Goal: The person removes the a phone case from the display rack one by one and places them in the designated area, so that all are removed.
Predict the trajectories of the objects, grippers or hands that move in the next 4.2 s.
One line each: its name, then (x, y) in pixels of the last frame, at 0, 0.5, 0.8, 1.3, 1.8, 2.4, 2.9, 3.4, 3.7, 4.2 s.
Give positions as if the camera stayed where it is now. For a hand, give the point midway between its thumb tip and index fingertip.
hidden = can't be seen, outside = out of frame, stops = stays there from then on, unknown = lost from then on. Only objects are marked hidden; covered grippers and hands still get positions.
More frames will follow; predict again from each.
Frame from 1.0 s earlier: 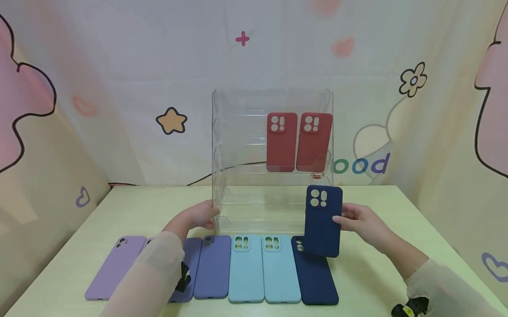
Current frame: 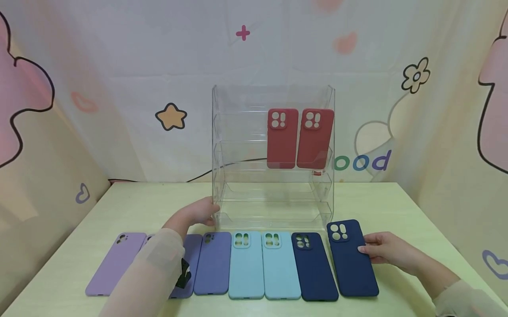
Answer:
red phone case: (315, 138) (315, 138) (315, 138) (315, 138) (315, 138) (315, 138) (316, 140) (317, 141) (317, 138) (324, 125)
right hand: (353, 240) (349, 243) (349, 245) (347, 220) (336, 149) (328, 113) (324, 113) (325, 129) (324, 131) (331, 119)

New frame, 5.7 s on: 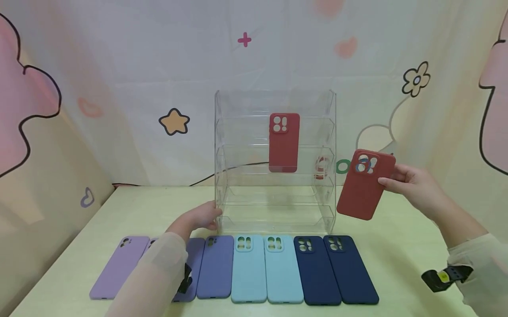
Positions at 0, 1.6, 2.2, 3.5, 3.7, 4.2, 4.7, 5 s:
red phone case: (365, 184) (388, 254) (384, 261) (379, 263) stops
right hand: (373, 174) (386, 232) (382, 241) (363, 215) (353, 196) (331, 158) (311, 134) (303, 127)

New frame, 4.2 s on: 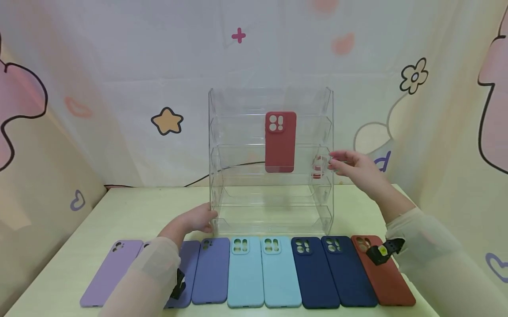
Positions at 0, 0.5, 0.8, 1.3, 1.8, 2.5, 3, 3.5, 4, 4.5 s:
red phone case: (280, 142) (280, 142) (280, 142) (280, 142) (282, 142) (293, 137) (310, 155) (324, 170) (343, 184) (364, 197)
right hand: (328, 158) (308, 133) (299, 126) (295, 125) (291, 140) (301, 137) (317, 153) (330, 166) (348, 179) (368, 192)

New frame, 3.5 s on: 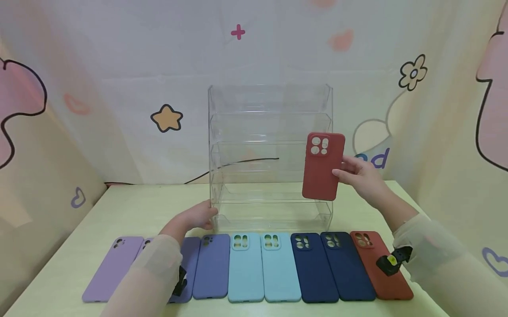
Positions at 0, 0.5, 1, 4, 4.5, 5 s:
red phone case: (323, 166) (342, 181) (363, 193) (416, 262) stops
right hand: (329, 162) (347, 176) (367, 189) (412, 248) (409, 249) unknown

